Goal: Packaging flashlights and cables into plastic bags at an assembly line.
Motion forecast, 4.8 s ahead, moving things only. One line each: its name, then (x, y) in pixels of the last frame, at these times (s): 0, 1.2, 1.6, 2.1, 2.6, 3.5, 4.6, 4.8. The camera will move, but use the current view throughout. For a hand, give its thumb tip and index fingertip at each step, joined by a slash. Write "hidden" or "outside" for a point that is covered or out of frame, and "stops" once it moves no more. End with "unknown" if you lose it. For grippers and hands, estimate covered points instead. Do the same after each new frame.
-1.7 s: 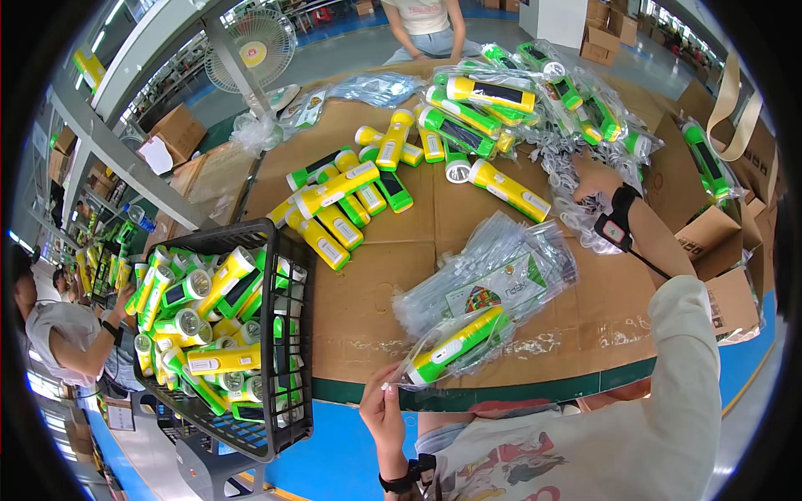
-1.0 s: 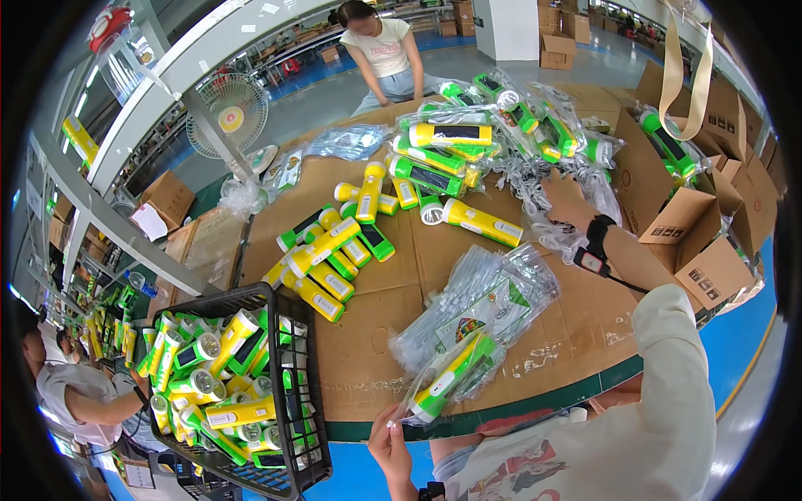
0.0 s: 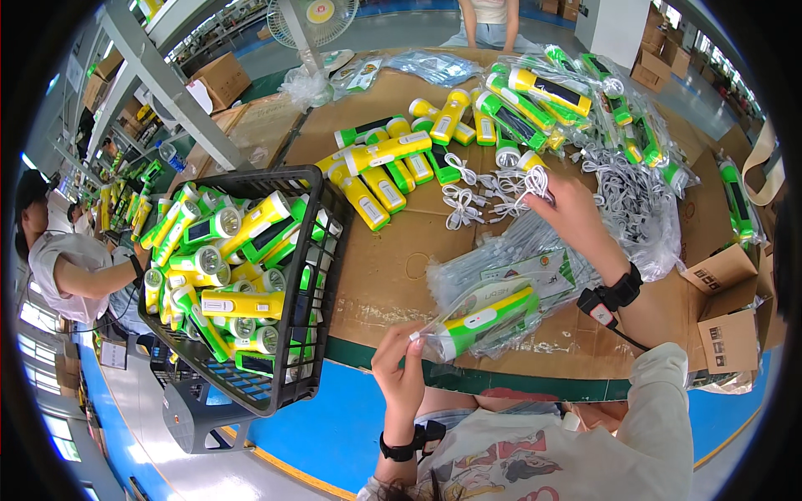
green and yellow flashlight: (489, 323) (494, 312) (474, 320) (447, 330) (418, 340) (533, 352) (547, 343) (532, 332)
clear printed plastic bag: (482, 318) (479, 317) (459, 321) (434, 326) (406, 331) (528, 347) (548, 333) (532, 324)
coiled white cable: hidden hidden hidden hidden hidden hidden (589, 299) (572, 292)
left hand: (421, 337)/(426, 330) (418, 309)/(421, 314) (431, 323)/(436, 334) (429, 333)/(428, 349) (248, 348)/(261, 337) (522, 324)/(526, 317) (501, 343)/(499, 341) (492, 340)/(488, 336)
right hand: (527, 207)/(536, 188) (486, 275)/(478, 246) (449, 341)/(459, 318) (451, 357)/(456, 338) (491, 306)/(493, 289) (535, 329)/(538, 314) (591, 311)/(588, 311) (580, 306)/(582, 287)

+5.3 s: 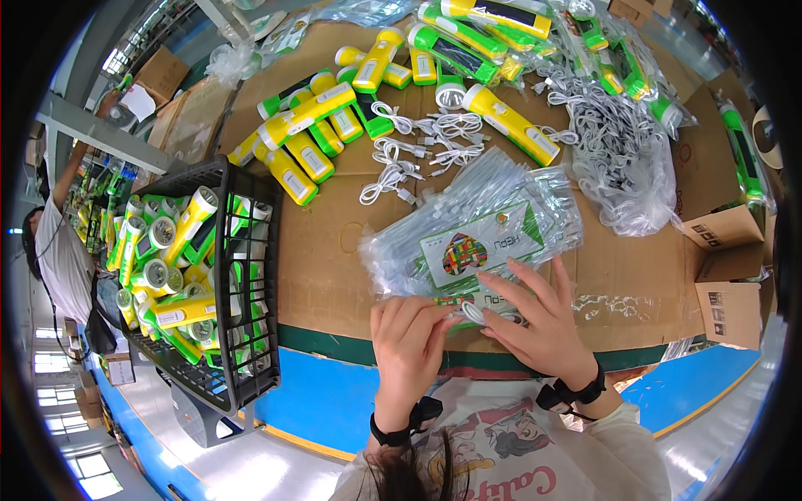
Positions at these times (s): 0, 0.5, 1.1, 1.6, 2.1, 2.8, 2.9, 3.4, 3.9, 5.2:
green and yellow flashlight: (476, 314) (476, 319) (476, 321) (498, 310) (521, 297) (680, 97) hidden hidden hidden hidden
clear printed plastic bag: (476, 309) (471, 317) (467, 321) (437, 351) (518, 284) (680, 93) hidden hidden hidden hidden
coiled white cable: (476, 313) (478, 333) (464, 331) hidden hidden hidden hidden hidden hidden hidden
clear printed plastic bag: (481, 245) (481, 245) (481, 245) (481, 245) (481, 245) (481, 245) (481, 245) (481, 245) (476, 218) (461, 257)
left hand: (451, 316)/(448, 311) (449, 330)/(450, 322) (439, 334)/(436, 323) (424, 334)/(421, 334) (374, 309)/(355, 288) (451, 320)/(429, 271) (451, 319)/(429, 271) (455, 315)/(442, 274) (470, 324)/(468, 290) (421, 353)/(407, 338)
right hand: (492, 326)/(494, 317) (497, 347)/(501, 338) (488, 345)/(479, 322) (450, 347)/(448, 334) (571, 260)/(573, 261) (670, 128)/(693, 98) (578, 228)/(572, 201) (517, 276)/(505, 256) (525, 244)/(501, 232) (517, 239)/(512, 230)

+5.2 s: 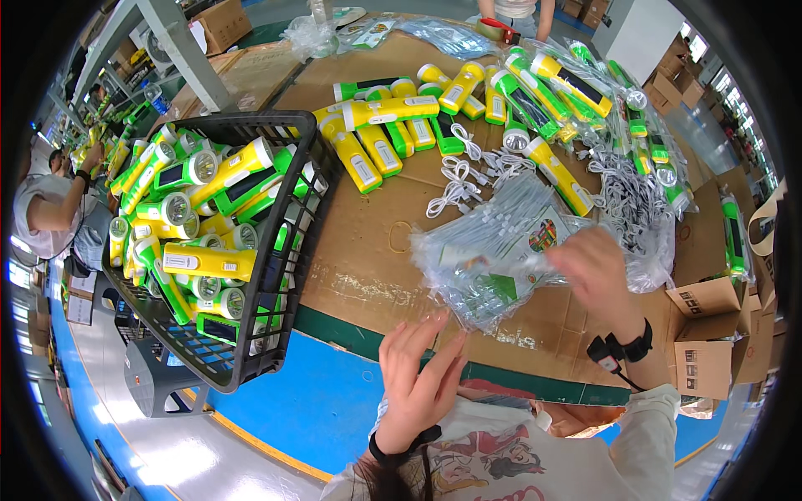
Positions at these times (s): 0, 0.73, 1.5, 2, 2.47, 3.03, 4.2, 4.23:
green and yellow flashlight: (559, 175) (559, 175) (559, 175) (560, 168) (570, 194) (485, 348) (451, 322) (448, 322)
clear printed plastic bag: (508, 276) (477, 342) (459, 355) (424, 352) (458, 348) (480, 344) (442, 319) (440, 318)
left hand: (461, 355)/(460, 336) (432, 357)/(429, 347) (444, 367)/(437, 362) (358, 398)/(357, 389) (432, 403)/(432, 392) (453, 400)/(447, 391) (381, 340)/(382, 327) (380, 338)/(381, 325)
right hand: (558, 269)/(557, 260) (535, 324)/(543, 317) (476, 350)/(492, 332) (557, 168)/(567, 150) (591, 177)/(559, 163) (487, 364)/(472, 339) (459, 270)/(459, 264) (457, 286)/(455, 280)

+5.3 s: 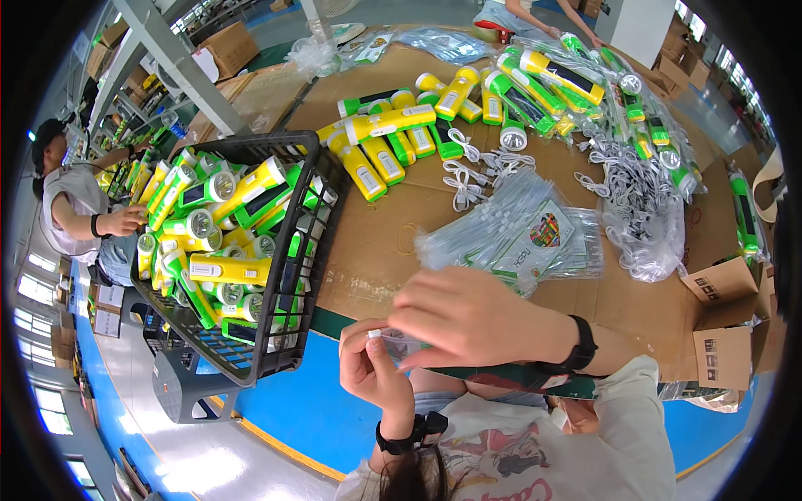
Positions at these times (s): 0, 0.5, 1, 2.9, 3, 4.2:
clear printed plastic bag: (403, 347) (414, 345) (423, 343) (509, 331) (508, 338) (468, 334)
left hand: (370, 332)/(381, 333) (377, 353)/(387, 363) (315, 340)/(332, 338) (490, 343)/(494, 320) (497, 344)/(504, 321) (454, 334)/(455, 330)
right hand: (413, 348)/(408, 323) (409, 367)/(402, 360) (524, 356)/(523, 347) (538, 331)/(546, 326) (533, 345)/(542, 342) (499, 327)/(489, 319)

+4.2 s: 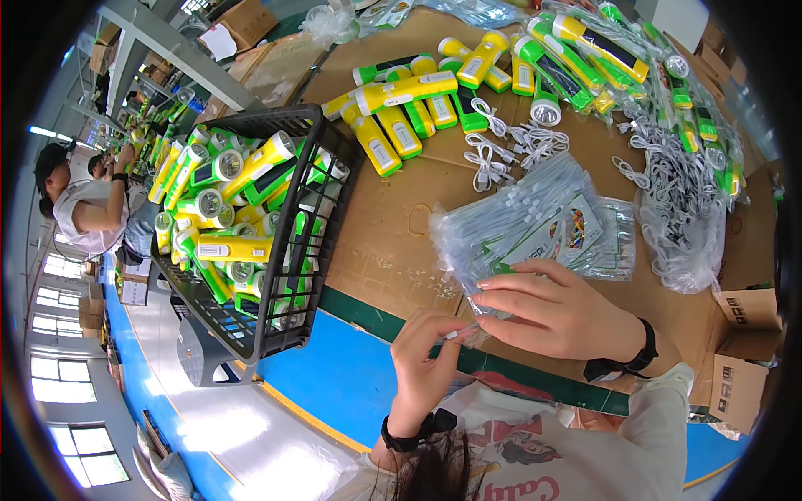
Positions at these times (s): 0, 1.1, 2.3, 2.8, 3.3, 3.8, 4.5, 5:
clear printed plastic bag: (474, 333) (489, 393) hidden hidden hidden hidden hidden hidden
green and yellow flashlight: (406, 90) (406, 90) (406, 90) (406, 90) (406, 90) (441, 75) (471, 317) (479, 305)
clear printed plastic bag: (555, 243) (555, 243) (490, 295) (415, 334) (388, 350) (394, 314) (471, 316) (476, 304)
coiled white cable: hidden hidden hidden hidden hidden hidden (468, 117) (497, 111)
left hand: (461, 329)/(462, 325) (489, 359)/(487, 363) (420, 332)/(418, 325) (414, 338)/(400, 329) (328, 386)/(325, 374) (381, 379)/(375, 360) (437, 371)/(434, 359) (442, 347)/(437, 330)
right hand: (507, 330)/(496, 322) (492, 380)/(500, 362) (549, 231)/(557, 205) (436, 339)/(437, 326) (402, 208)/(385, 194) (435, 78)/(439, 62) (483, 335)/(461, 316) (495, 118)/(499, 110)

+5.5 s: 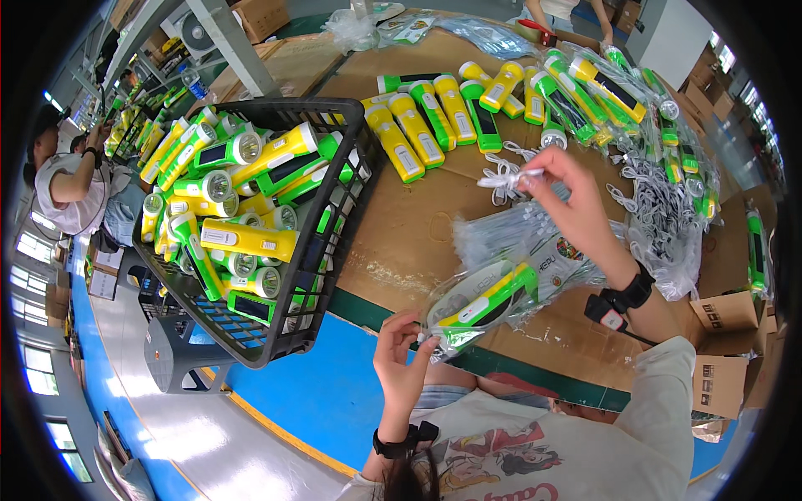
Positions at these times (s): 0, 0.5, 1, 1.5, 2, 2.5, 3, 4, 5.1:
green and yellow flashlight: (486, 304) (481, 315) (480, 326) (481, 336) (483, 347) (548, 353) (736, 180) (727, 170) hidden
clear printed plastic bag: (479, 304) (473, 318) (478, 326) (480, 332) (482, 338) (545, 340) (736, 184) (727, 170) hidden
coiled white cable: (506, 180) (478, 302) (498, 293) hidden hidden hidden hidden hidden hidden
stack of clear plastic bags: (520, 247) (520, 247) (520, 247) (520, 247) (520, 247) (550, 242) (548, 259) (579, 291) (521, 302)
left hand: (432, 337)/(412, 314) (420, 330)/(416, 330) (409, 327)/(412, 328) (405, 348)/(408, 351) (338, 325)/(349, 332) (481, 276)/(469, 244) (502, 283)/(481, 229) (563, 399)/(581, 361) (473, 387)/(481, 362)
right hand: (526, 183)/(526, 176) (489, 298)/(482, 294) (521, 301)/(518, 287) (420, 363)/(416, 347) (566, 339)/(564, 324) (551, 352)/(543, 342) (737, 188)/(729, 180) (564, 308)/(571, 286) (375, 121)/(375, 105)

